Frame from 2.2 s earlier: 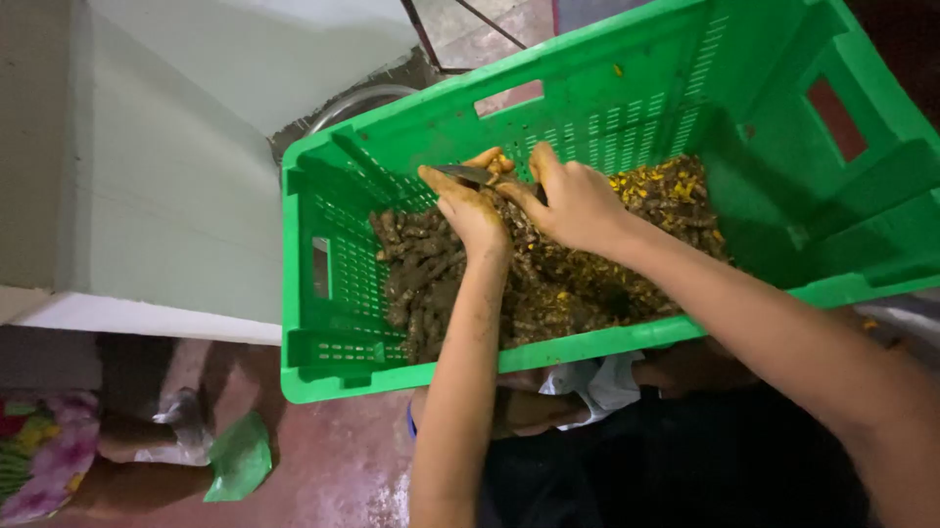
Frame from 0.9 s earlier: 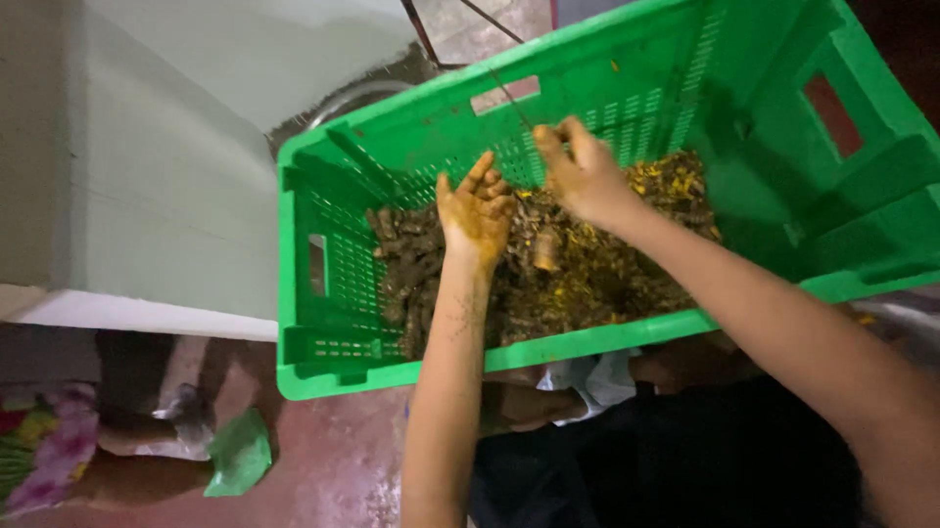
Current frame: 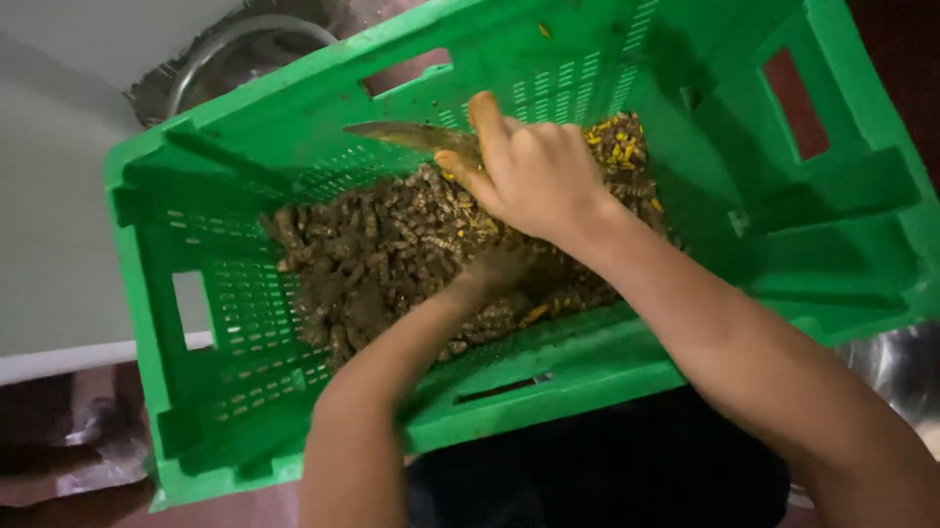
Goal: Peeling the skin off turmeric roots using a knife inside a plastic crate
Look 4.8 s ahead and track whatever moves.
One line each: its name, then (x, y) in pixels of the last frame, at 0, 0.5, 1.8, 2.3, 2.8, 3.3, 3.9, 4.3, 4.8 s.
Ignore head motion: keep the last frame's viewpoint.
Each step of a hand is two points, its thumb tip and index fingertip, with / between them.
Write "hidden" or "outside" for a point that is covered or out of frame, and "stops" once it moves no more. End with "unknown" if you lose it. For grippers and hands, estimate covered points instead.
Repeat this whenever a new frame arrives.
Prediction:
small knife: (438, 141) (426, 129) (439, 213) (424, 199) (418, 179) (395, 183) (434, 171) (434, 197) (412, 194)
slender turmeric root: hidden hidden (427, 193) (380, 171) (450, 78) (421, 88) (433, 96) (418, 135) (407, 137)
left hand: (522, 280)/(539, 252) (546, 298)/(555, 284) (404, 159)/(430, 121) (361, 142)/(379, 120) (453, 88)/(437, 70) (390, 68)/(405, 57) (415, 85)/(431, 68) (399, 116)/(404, 95) (392, 127)/(403, 103)
right hand: (438, 164)/(474, 104) (430, 151)/(470, 88) (454, 232)/(473, 178) (435, 216)/(460, 177) (430, 187)/(460, 160) (415, 192)/(437, 170) (454, 187)/(470, 159) (457, 210)/(464, 173) (434, 204)/(437, 136)

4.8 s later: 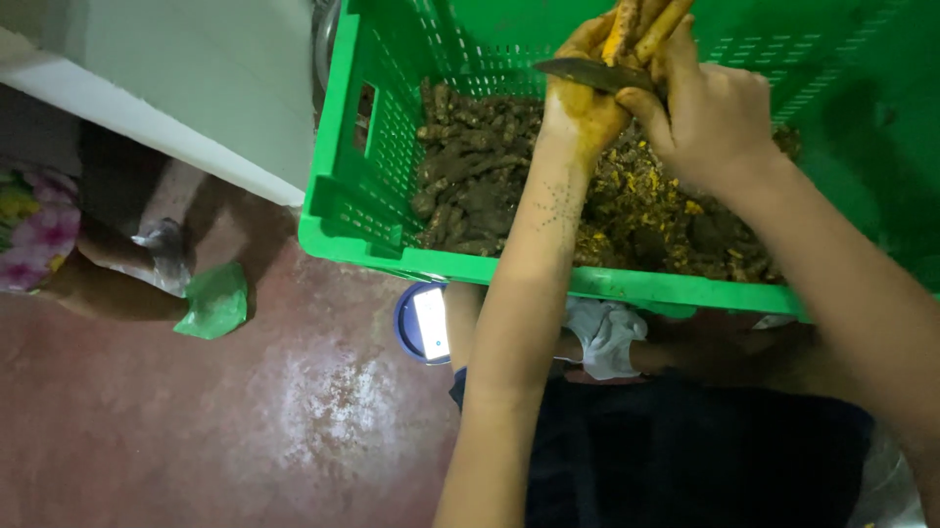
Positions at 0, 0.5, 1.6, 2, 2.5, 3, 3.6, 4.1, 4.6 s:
small knife: (609, 78) (607, 87) (620, 29) (617, 49) (631, 32) (620, 32) (624, 33) (657, 8) outside
slender turmeric root: (621, 32) (608, 44) (613, 59) (610, 75) (614, 66) (616, 61) (613, 62) (651, 39) (634, 71)
left hand: (613, 18)/outside (604, 28)/outside (598, 40)/(612, 16) (591, 27)/(622, 22) (590, 35)/(626, 22) (599, 42)/(630, 28) (608, 31)/(640, 11) (657, 12)/outside (633, 37)/(657, 22)
right hand: (626, 93)/(666, 29) (623, 103)/(643, 40) (642, 55)/(663, 37) (636, 70)/(646, 38) (639, 58)/(655, 40) (644, 66)/(651, 35) (645, 59)/(648, 34) (672, 33)/(676, 27) outside

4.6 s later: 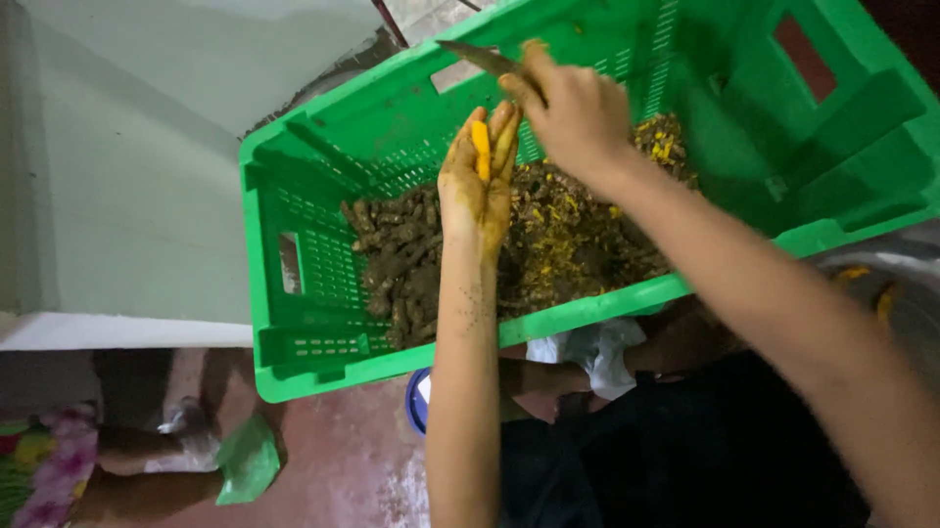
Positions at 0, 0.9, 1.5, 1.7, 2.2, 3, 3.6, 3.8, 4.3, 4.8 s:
small knife: (499, 66) (448, 174) (453, 184) (446, 144) (443, 163) (453, 150) (452, 122) (453, 139) (442, 163) (442, 168)
slender turmeric root: (482, 150) (447, 149) (441, 157) (452, 162) (450, 150) (450, 141) (465, 140) (448, 138) (440, 150) (441, 156)
left hand: (465, 129)/(483, 107) (431, 131)/(437, 115) (424, 138)/(425, 134) (431, 136)/(433, 134) (435, 129)/(442, 113) (439, 122)/(451, 93) (455, 121)/(466, 114) (439, 128)/(446, 109) (423, 125)/(430, 109) (425, 129)/(432, 127)
right hand: (509, 78)/(521, 78) (466, 176)/(469, 158) (465, 191)/(461, 174) (463, 162)/(465, 146) (463, 169)/(462, 146) (474, 151)/(472, 148) (467, 131)/(488, 137) (473, 147)/(491, 155) (467, 167)/(456, 155) (466, 176)/(454, 159)

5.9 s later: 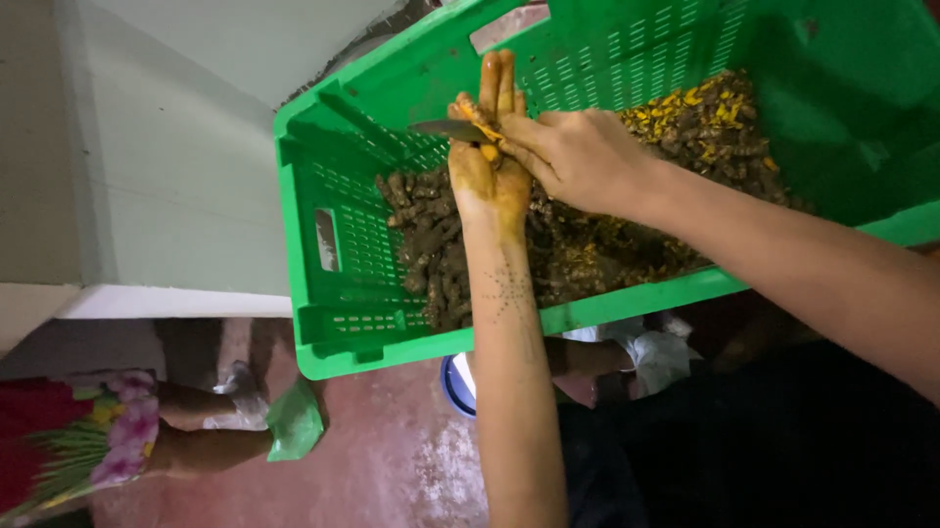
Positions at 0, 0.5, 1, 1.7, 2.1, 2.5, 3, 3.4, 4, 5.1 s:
small knife: (474, 133) (485, 135) (480, 127) (496, 123) (532, 68) (500, 100) (500, 117) (495, 141) (484, 173) (485, 168)
slender turmeric root: (479, 131) (493, 134) (495, 122) (490, 116) (503, 122) (498, 111) (478, 109) (478, 125) (476, 140) (470, 139)
left hand: (454, 100)/(492, 59) (469, 105)/(496, 90) (473, 104)/(488, 93) (466, 112)/(489, 121) (475, 108)/(485, 136) (482, 108)/(479, 115) (467, 92)/(475, 85) (459, 98)/(443, 56) (451, 107)/(453, 100) (453, 113)/(437, 72)
right hand: (513, 150)/(499, 128) (515, 148)/(488, 110) (522, 146)/(517, 131) (526, 139)/(528, 130) (553, 87)/(557, 88) (539, 111)/(548, 116) (533, 131)/(543, 124) (527, 155)/(538, 148) (522, 179)/(503, 155) (531, 177)/(519, 154)

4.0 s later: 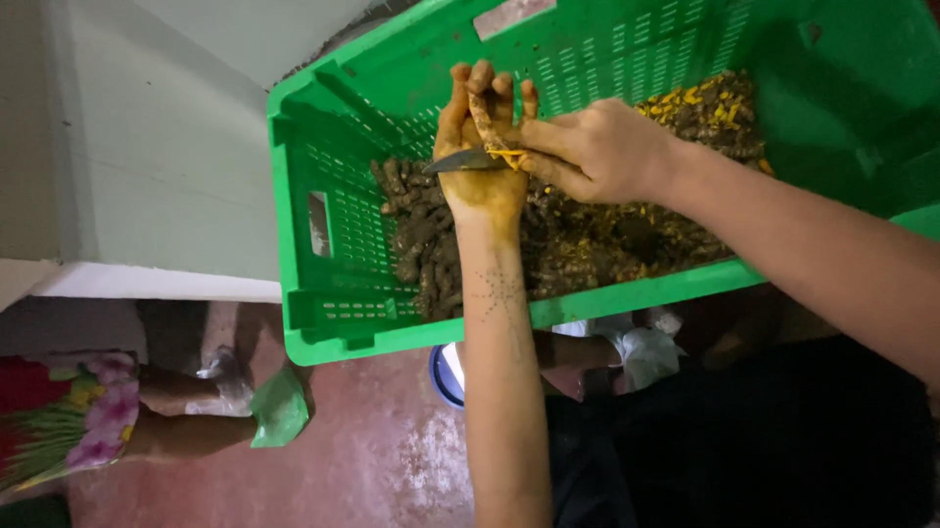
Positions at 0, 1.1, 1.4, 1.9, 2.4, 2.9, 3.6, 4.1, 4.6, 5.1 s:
small knife: (489, 158) (490, 153) (485, 163) (470, 143) (471, 156) (458, 167) (459, 165) (473, 105) (467, 132) (471, 108)
slender turmeric root: (483, 123) (475, 123) (464, 128) (459, 129) (451, 128) (459, 131) (466, 137) (477, 145) (471, 137) (487, 139)
left hand: (459, 87)/(462, 80) (460, 94)/(444, 52) (445, 96)/(446, 64) (440, 97)/(442, 96) (428, 111)/(439, 99) (440, 115)/(446, 95) (453, 100)/(456, 72) (457, 105)/(469, 82) (433, 104)/(467, 80) (455, 100)/(486, 75)
right hand: (527, 166)/(509, 140) (537, 165)/(525, 141) (524, 169)/(526, 150) (510, 149)/(513, 132) (509, 166)/(522, 161) (498, 171)/(502, 158) (499, 173)/(504, 159) (507, 130)/(514, 118) (501, 146)/(516, 137) (507, 127)/(504, 118)

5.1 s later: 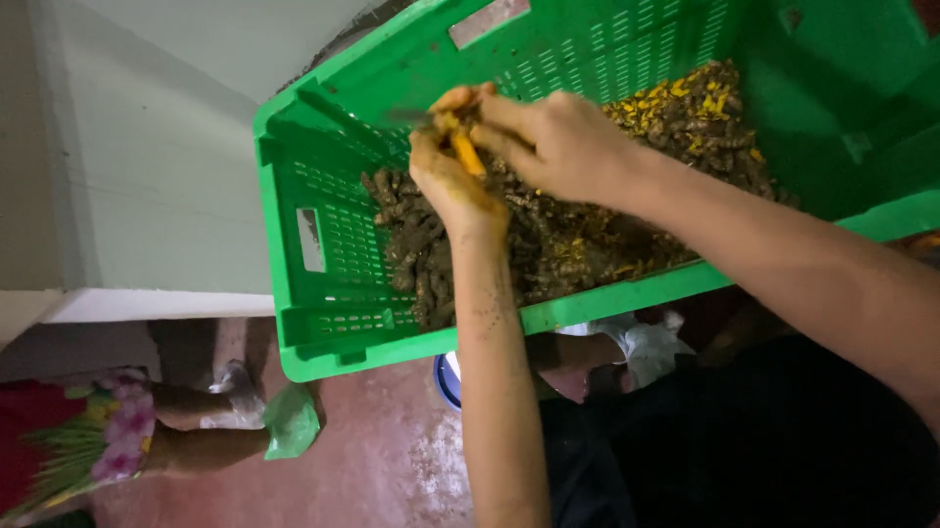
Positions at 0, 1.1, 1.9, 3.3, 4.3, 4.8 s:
small knife: (445, 122) (478, 87) outside (553, 65) (539, 37) (534, 33)
slender turmeric root: (466, 150) (508, 62) (488, 78) (509, 95) (511, 87) (516, 79)
left hand: (431, 114)/(460, 87) (502, 95)/(507, 70) (469, 88)/(506, 86) (507, 80)/(526, 83) (503, 79)/(533, 79) (519, 85)/(535, 80)
right hand: (482, 138)/(479, 129) (523, 121)/(527, 77) (593, 48)/outside (539, 68)/(544, 37) (548, 57)/(519, 17) (534, 52)/(522, 22)

